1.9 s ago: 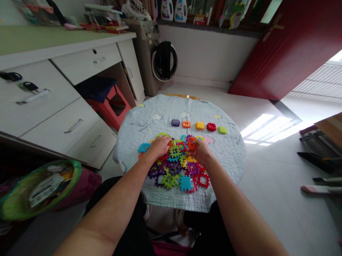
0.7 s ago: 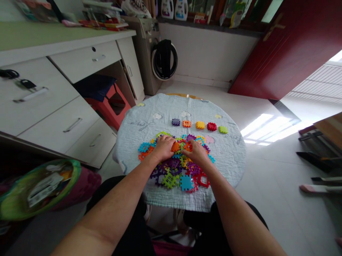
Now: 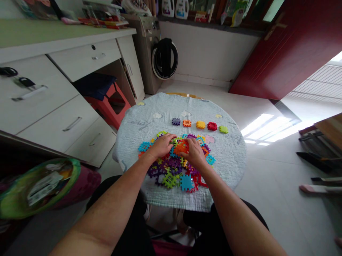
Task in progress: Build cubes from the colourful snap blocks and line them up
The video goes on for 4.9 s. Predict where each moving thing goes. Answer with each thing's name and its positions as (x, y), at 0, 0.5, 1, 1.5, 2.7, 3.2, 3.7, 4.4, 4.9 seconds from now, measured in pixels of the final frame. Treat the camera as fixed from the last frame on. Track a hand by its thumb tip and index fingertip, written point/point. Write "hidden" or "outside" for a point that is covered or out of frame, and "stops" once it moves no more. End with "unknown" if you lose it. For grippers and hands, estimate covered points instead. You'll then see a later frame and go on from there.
solid orange snap block: (181, 148) (179, 149) (179, 149) (177, 147) (186, 121) stops
left hand: (171, 145)/(178, 138) (166, 139)/(169, 134) (167, 141)/(171, 136) (177, 148)/(178, 146) (161, 127)/(160, 126) (162, 127)/(161, 126) (158, 126)/(157, 125) (161, 143)/(162, 136) (164, 144)/(162, 136)
right hand: (181, 153)/(183, 142) (177, 153)/(180, 146) (178, 153)/(180, 148) (177, 151)/(176, 142) (185, 126)/(187, 120) (186, 127)/(187, 122) (187, 127)/(188, 116) (192, 166)/(190, 158) (193, 165)/(190, 158)

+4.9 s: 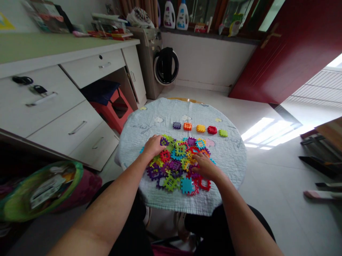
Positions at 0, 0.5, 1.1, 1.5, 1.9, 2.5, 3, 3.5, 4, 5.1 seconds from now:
left hand: (165, 147)/(163, 139) (166, 149)/(165, 139) (164, 141)/(164, 135) (161, 139)/(163, 134) (163, 143)/(166, 137) (162, 144)/(164, 138) (167, 140)/(168, 135) (167, 152)/(170, 140) (167, 166)/(173, 151) (178, 155)/(178, 142)
right hand: (193, 168)/(191, 160) (184, 166)/(179, 162) (159, 177)/(155, 167) (166, 167)/(165, 161) (165, 180)/(164, 167) (168, 178)/(167, 166) (179, 170)/(176, 160) (189, 171)/(187, 163) (191, 167)/(190, 160) (190, 165)/(188, 157)

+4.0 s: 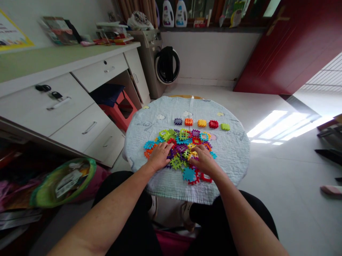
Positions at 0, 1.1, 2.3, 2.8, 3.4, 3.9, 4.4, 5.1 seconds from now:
purple snap block: (175, 149) (174, 142) (179, 119) stops
left hand: (169, 159)/(174, 145) (177, 147)/(178, 136) (178, 124)/(179, 119) (177, 125)/(181, 120) (172, 138)/(176, 131) (166, 154)/(170, 147) (173, 153)/(176, 144) (161, 139)/(165, 135)
right hand: (191, 159)/(190, 152) (190, 157)/(188, 150) (191, 155)/(189, 147) (191, 154)/(189, 147) (194, 156)/(191, 151) (193, 157)/(189, 152) (185, 163)/(179, 155) (188, 149)/(185, 140)

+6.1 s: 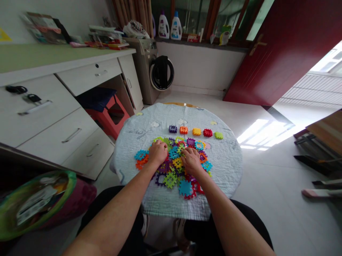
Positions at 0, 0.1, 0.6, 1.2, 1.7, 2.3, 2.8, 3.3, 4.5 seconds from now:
green snap block: hidden hidden hidden (169, 153) (167, 153) (171, 152) (180, 158) stops
left hand: (165, 148)/(166, 148) (164, 148)/(165, 146) (164, 151)/(167, 147) (160, 154)/(168, 152) (167, 157)/(169, 149) (171, 158)/(174, 146) (180, 163)/(184, 151) (180, 163)/(185, 151) (184, 167)/(188, 150)
right hand: (182, 156)/(180, 153) (182, 157)/(181, 154) (181, 160)/(180, 151) (192, 156)/(190, 151) (193, 162)/(194, 151) (189, 162)/(187, 150) (189, 158)/(187, 148) (192, 155)/(189, 147) (184, 165)/(181, 153)

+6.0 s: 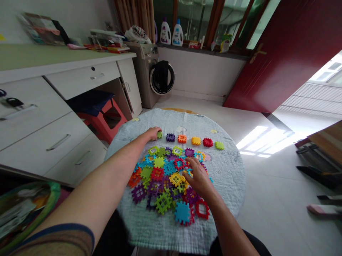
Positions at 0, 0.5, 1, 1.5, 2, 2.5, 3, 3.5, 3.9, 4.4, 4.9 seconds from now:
green snap block: hidden hidden hidden (161, 153) (161, 153) (161, 153) (161, 153) (161, 154) (160, 148) (152, 150) (145, 154)
left hand: (155, 140)/(162, 133) (156, 140)/(162, 136) (155, 140)/(163, 130) (156, 154)/(161, 149) (152, 162)/(157, 156) (162, 155)/(160, 147) (163, 158)/(163, 152) (164, 158)/(161, 150) (164, 152)/(161, 144) (156, 154)/(155, 147) (148, 158)/(147, 149)
right hand: (185, 173)/(182, 160) (185, 173)/(182, 161) (185, 173)/(183, 162) (185, 174)/(183, 163) (185, 185)/(182, 176) (185, 186)/(180, 177) (183, 187)/(180, 177) (183, 187)/(179, 178) (184, 186)/(180, 177) stops

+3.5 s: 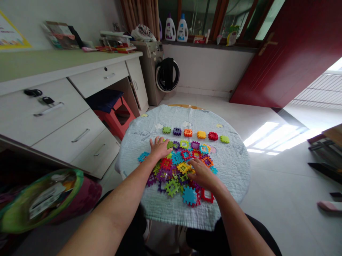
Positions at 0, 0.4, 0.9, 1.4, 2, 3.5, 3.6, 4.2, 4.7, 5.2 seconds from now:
green snap block: (169, 145) (168, 139) (161, 141) (155, 144) (171, 145) (172, 141) (169, 134) (169, 129) stops
left hand: (172, 149)/(169, 143) (172, 144)/(169, 136) (165, 145)/(163, 139) (157, 148)/(156, 142) (173, 148)/(173, 143) (171, 146)/(170, 135) (168, 141)/(167, 131) (164, 133)/(170, 128) stops

